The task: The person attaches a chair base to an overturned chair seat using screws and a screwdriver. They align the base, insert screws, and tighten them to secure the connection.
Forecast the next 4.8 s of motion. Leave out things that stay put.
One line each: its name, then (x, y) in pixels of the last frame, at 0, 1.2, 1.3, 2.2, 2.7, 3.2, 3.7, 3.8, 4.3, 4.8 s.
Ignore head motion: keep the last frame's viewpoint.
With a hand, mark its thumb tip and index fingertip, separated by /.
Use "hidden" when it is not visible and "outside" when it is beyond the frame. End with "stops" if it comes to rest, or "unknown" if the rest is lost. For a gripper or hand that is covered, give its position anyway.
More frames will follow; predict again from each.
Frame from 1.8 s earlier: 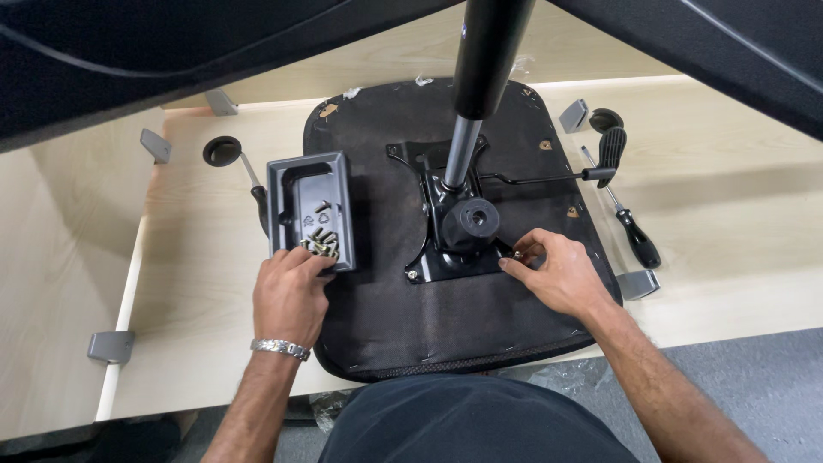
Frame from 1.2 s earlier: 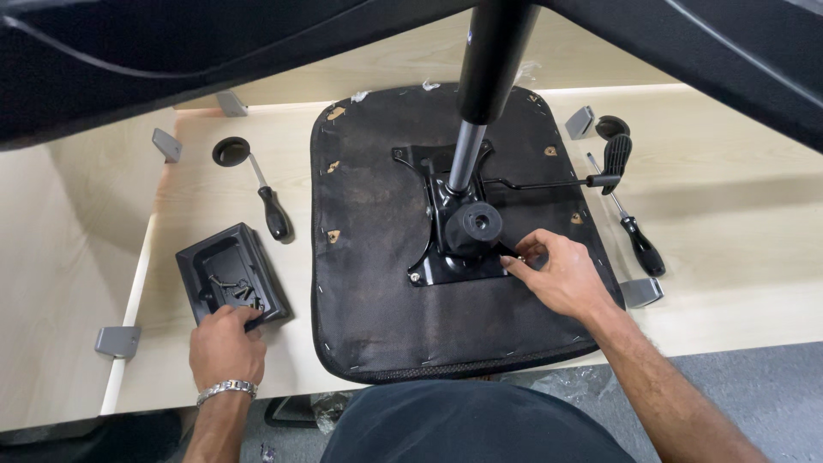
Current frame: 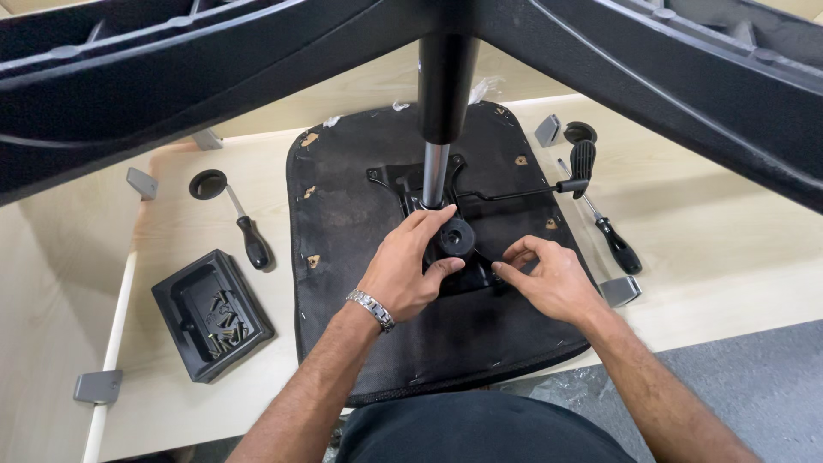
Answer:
black-handled screwdriver: (247, 228) (247, 228) (247, 228) (247, 228) (254, 222) (249, 236) (258, 223) (267, 216) (268, 233) (279, 243)
black star-shaped chair base: (450, 13) outside outside (471, 21) stops
left hand: (459, 265)/(449, 209) (461, 265)/(454, 212) (460, 266)/(454, 213) (459, 262)/(445, 210) (290, 246)/(276, 230) (279, 250)/(261, 240) (253, 230)/(235, 225) (275, 227)/(257, 219) (275, 268)/(257, 257) (276, 291)/(274, 276)
right hand: (497, 270)/(510, 260) (564, 60)/(534, 66) (578, 51)/(544, 52) (499, 239)/(495, 233) (490, 252)/(487, 241) (489, 253)/(484, 242) (489, 246)/(485, 237) (489, 247)/(486, 237) (539, 232)/(541, 229) (602, 255)/(621, 227)

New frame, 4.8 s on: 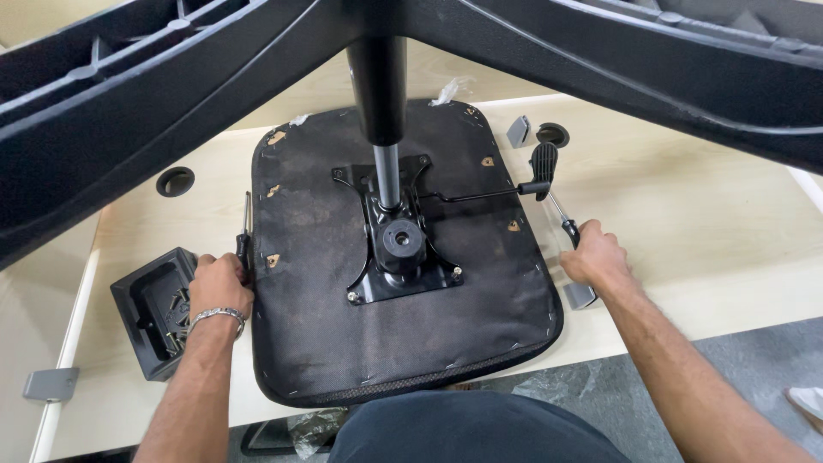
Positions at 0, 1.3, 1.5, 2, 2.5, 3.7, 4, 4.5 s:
black-handled screwdriver: (244, 239) (245, 260) stops
black-handled screwdriver: (570, 229) (586, 198) (573, 206) (519, 213) (515, 209) (502, 207) (501, 203) (487, 186)
left hand: (241, 289)/(239, 273) (390, 275)/(362, 239) (391, 275)/(365, 240) (389, 276)/(363, 241) (389, 276)/(363, 241) (440, 295)/(425, 282) (476, 261)/(459, 227) (475, 236)/(468, 240)
right hand: (567, 257)/(587, 230) (580, 185)/(597, 184) (592, 179)/(592, 179) (526, 179)/(531, 186) (520, 179)/(527, 182) (467, 190)/(507, 192) (457, 191)/(503, 210) (473, 213)/(473, 170)

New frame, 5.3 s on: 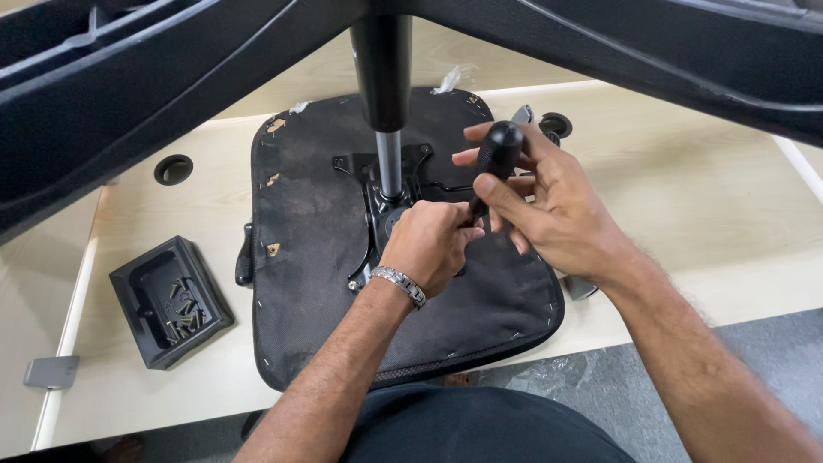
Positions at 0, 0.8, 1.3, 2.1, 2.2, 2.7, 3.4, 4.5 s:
black star-shaped chair base: (381, 6) (381, 6) (381, 6) (381, 6) (381, 6) (381, 6) (381, 6) outside
left hand: (481, 229)/(473, 234) (474, 230)/(474, 227) (491, 221)/(471, 193) (497, 227)/(469, 195) (496, 223)/(471, 200) (482, 219)/(480, 189) (484, 223)/(477, 207) (409, 87)/(370, 51)
right hand: (477, 185)/(471, 145) (486, 158)/(495, 139) (455, 179)/(491, 167) (457, 189)/(495, 165) (454, 186)/(498, 162) (477, 194)/(484, 161) (465, 195)/(465, 165) (455, 204)/(472, 179)

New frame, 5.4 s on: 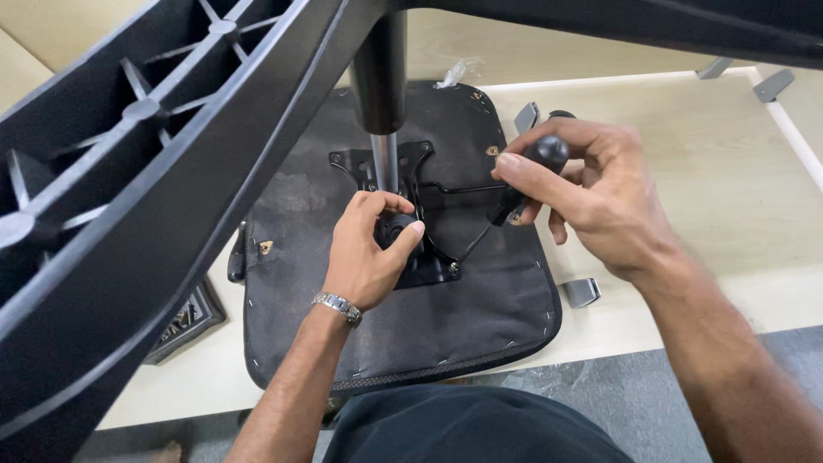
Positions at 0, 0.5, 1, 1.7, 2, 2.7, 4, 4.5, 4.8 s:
black-handled screwdriver: (513, 197) (506, 197) (503, 200) (466, 207) (479, 207) (488, 212) (482, 222) (470, 220) (473, 220)
right hand: (505, 165)/(504, 161) (476, 196)/(509, 171) (490, 204)/(506, 164) (446, 203)/(477, 165) (466, 187)/(493, 166) (478, 192)/(486, 188) (456, 196)/(494, 177) (489, 159)/(452, 200) (450, 185)/(480, 172)

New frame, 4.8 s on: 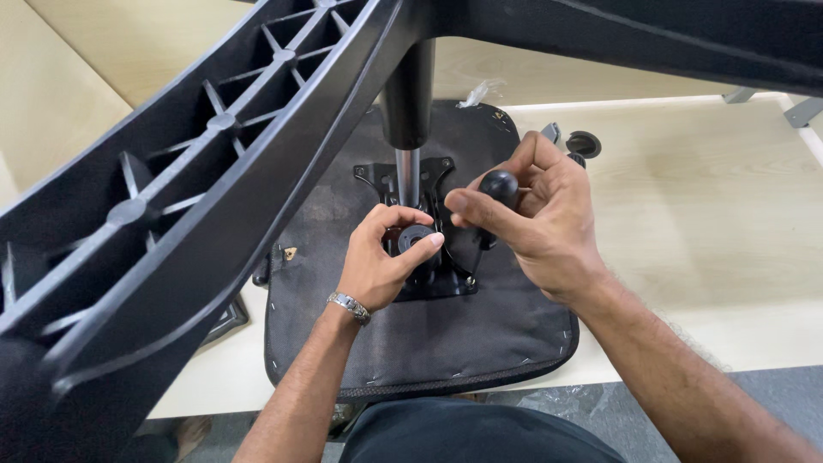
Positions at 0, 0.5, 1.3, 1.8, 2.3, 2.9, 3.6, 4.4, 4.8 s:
right hand: (469, 193)/(498, 181) (475, 205)/(486, 183) (480, 196)/(496, 182) (522, 156)/(488, 177) (467, 210)/(498, 192) (473, 189)/(467, 169) (476, 208)/(488, 177) (480, 215)/(515, 184) (465, 202)/(472, 185)

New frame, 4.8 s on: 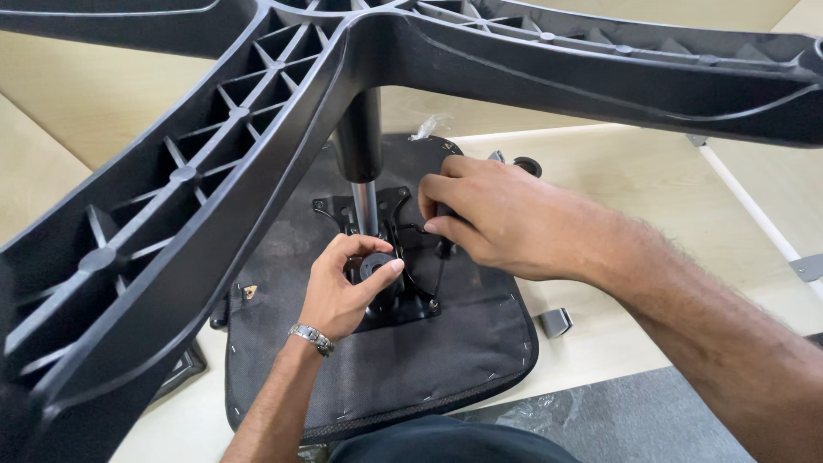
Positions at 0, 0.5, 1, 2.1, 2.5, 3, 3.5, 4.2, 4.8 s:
black-handled screwdriver: (445, 240) (446, 245) (448, 247) (450, 239) (466, 232) (452, 239) (453, 239) (431, 242) (439, 240)
right hand: (423, 229)/(431, 213) (439, 248)/(421, 216) (433, 271)/(432, 225) (441, 254)/(438, 204) (448, 245)/(466, 194) (443, 243)/(459, 216) (450, 246)/(464, 209) (416, 246)/(418, 204) (419, 237)/(445, 210)

